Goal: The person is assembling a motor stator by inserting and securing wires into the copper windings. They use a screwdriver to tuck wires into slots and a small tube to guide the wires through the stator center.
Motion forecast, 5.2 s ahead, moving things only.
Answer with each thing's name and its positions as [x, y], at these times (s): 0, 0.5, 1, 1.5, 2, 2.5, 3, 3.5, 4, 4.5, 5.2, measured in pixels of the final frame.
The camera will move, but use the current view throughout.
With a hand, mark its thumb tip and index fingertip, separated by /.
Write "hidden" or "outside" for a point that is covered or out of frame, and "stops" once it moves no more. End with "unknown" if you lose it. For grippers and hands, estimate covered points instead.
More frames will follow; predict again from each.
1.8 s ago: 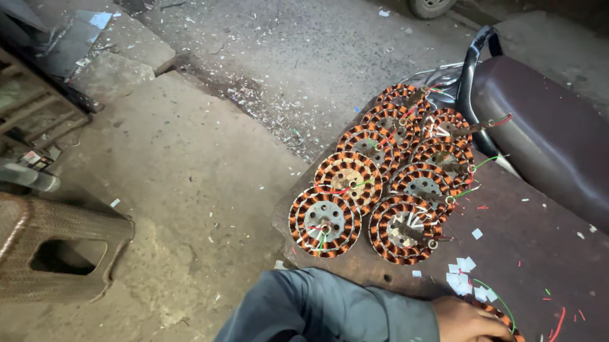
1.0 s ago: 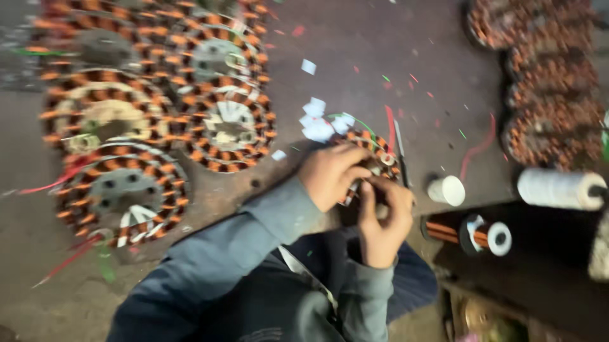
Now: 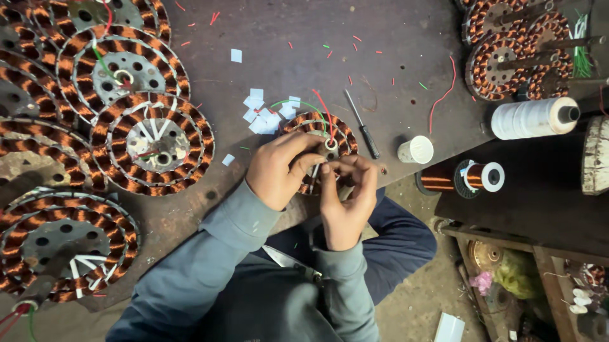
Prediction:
copper-wound motor stator with red and green wires: [319, 152] [318, 149] [319, 146] [333, 143] [333, 145] [326, 154] [324, 154] [324, 162] [325, 162] [323, 161] [323, 157]
left hand: [321, 153]/[320, 136] [321, 151]/[319, 135] [322, 150]/[322, 134] [333, 148]/[335, 133] [325, 148]/[337, 131] [317, 154]/[341, 139] [315, 176]/[314, 167] [315, 181]/[313, 175] [313, 180]/[311, 166] [309, 169]/[307, 162] [312, 173]/[308, 152]
right hand: [326, 167]/[345, 160] [323, 164]/[340, 162] [322, 172]/[334, 160] [340, 160]/[351, 151] [339, 159]/[347, 158] [345, 166]/[356, 161] [334, 167]/[371, 148] [331, 166]/[363, 137] stops

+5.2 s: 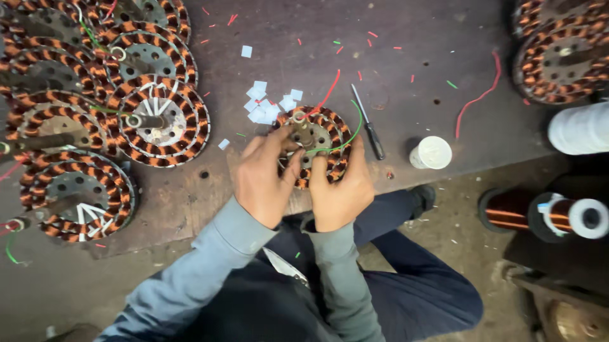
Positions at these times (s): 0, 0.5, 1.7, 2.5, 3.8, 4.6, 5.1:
copper-wound motor stator with red and green wires: [312, 145] [314, 149] [318, 147] [305, 146] [296, 152] [300, 157] [299, 156]
black-handled screwdriver: [367, 123] [367, 123] [367, 123] [369, 130] [314, 173] [324, 165] [320, 175]
left hand: [300, 159]/[292, 135] [297, 161]/[293, 152] [298, 163]/[283, 150] [305, 148]/[305, 131] stops
right hand: [323, 157]/[358, 134] [324, 155]/[356, 132] [328, 157]/[361, 139] [369, 147]/[388, 141] [314, 185]/[346, 197] [346, 156]/[350, 178] [349, 186]/[335, 191]

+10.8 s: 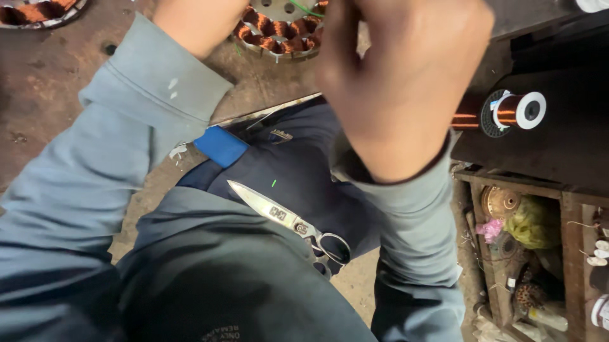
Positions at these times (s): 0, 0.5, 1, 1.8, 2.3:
black-handled screwdriver: hidden hidden hidden outside [359, 43]

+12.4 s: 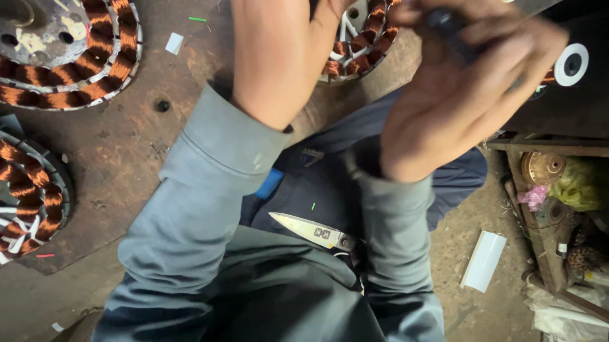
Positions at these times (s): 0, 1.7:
right hand: [482, 50]/[453, 30] [334, 110]/[352, 80]

